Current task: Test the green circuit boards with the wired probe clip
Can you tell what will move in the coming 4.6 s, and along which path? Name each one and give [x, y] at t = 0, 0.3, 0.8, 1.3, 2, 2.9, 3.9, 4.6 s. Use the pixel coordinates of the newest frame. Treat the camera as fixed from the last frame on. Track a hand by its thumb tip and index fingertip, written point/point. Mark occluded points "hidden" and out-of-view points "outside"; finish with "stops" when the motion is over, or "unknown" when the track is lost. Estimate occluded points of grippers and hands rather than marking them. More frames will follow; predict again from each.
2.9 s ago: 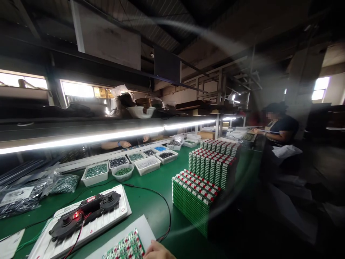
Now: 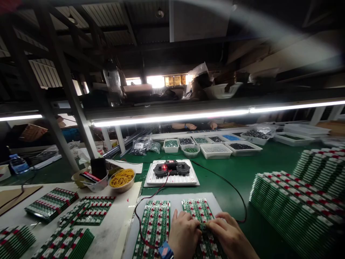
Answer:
wired probe clip: [203, 227] [202, 227] [202, 226] [203, 227] [202, 218] stops
left hand: [197, 230]/[202, 230] [196, 230]/[200, 228] [196, 232]/[199, 228] [199, 233]/[202, 227] [197, 221]/[200, 222] [196, 221]/[200, 218] [196, 220]/[200, 219] [195, 221]/[198, 220]
right hand: [213, 229]/[205, 227] [214, 229]/[203, 222] [212, 228]/[207, 225] [213, 230]/[206, 229] [212, 218]/[205, 223] [210, 218]/[205, 221] [209, 220]/[201, 219] [208, 219]/[204, 218]

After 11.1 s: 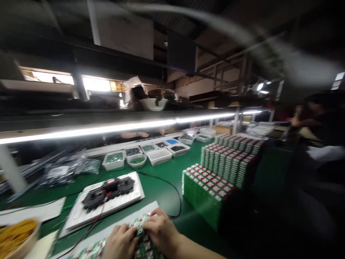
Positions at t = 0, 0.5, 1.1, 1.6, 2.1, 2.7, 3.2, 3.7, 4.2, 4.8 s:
wired probe clip: [140, 230] [141, 230] [140, 226] [141, 222] [140, 224] [139, 224] [139, 224] [139, 222] [138, 218] [137, 220]
left hand: [134, 235]/[138, 232] [137, 236]/[140, 232] [137, 231]/[139, 227] [137, 228]/[140, 222] [135, 230]/[139, 222] [135, 230]/[138, 225] [135, 230]/[138, 225] [136, 229]/[138, 224] [135, 219]/[137, 216] [135, 222]/[137, 219]
right hand: [149, 228]/[144, 232] [151, 226]/[144, 233] [148, 222]/[142, 227] [146, 220]/[142, 226] [146, 220]/[140, 226] [147, 220]/[139, 222] [147, 221]/[140, 223] [146, 219]/[142, 227] [145, 213]/[140, 218] [146, 215]/[142, 222]

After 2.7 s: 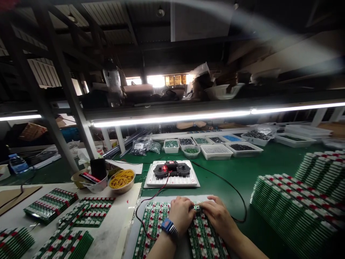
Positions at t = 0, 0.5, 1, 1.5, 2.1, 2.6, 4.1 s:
wired probe clip: [197, 207] [197, 207] [197, 206] [196, 202] [195, 203] [194, 202] [188, 203]
left hand: [194, 210]/[196, 207] [194, 210]/[196, 207] [194, 209]/[196, 207] [193, 201]/[194, 199] [193, 203]/[194, 202] [193, 203]/[193, 203] [185, 203]/[186, 201]
right hand: [205, 208]/[197, 205] [205, 208]/[198, 207] [205, 207]/[200, 211] [203, 201]/[198, 202] [204, 203]/[199, 207] [203, 204]/[193, 202] [195, 200]/[190, 203]

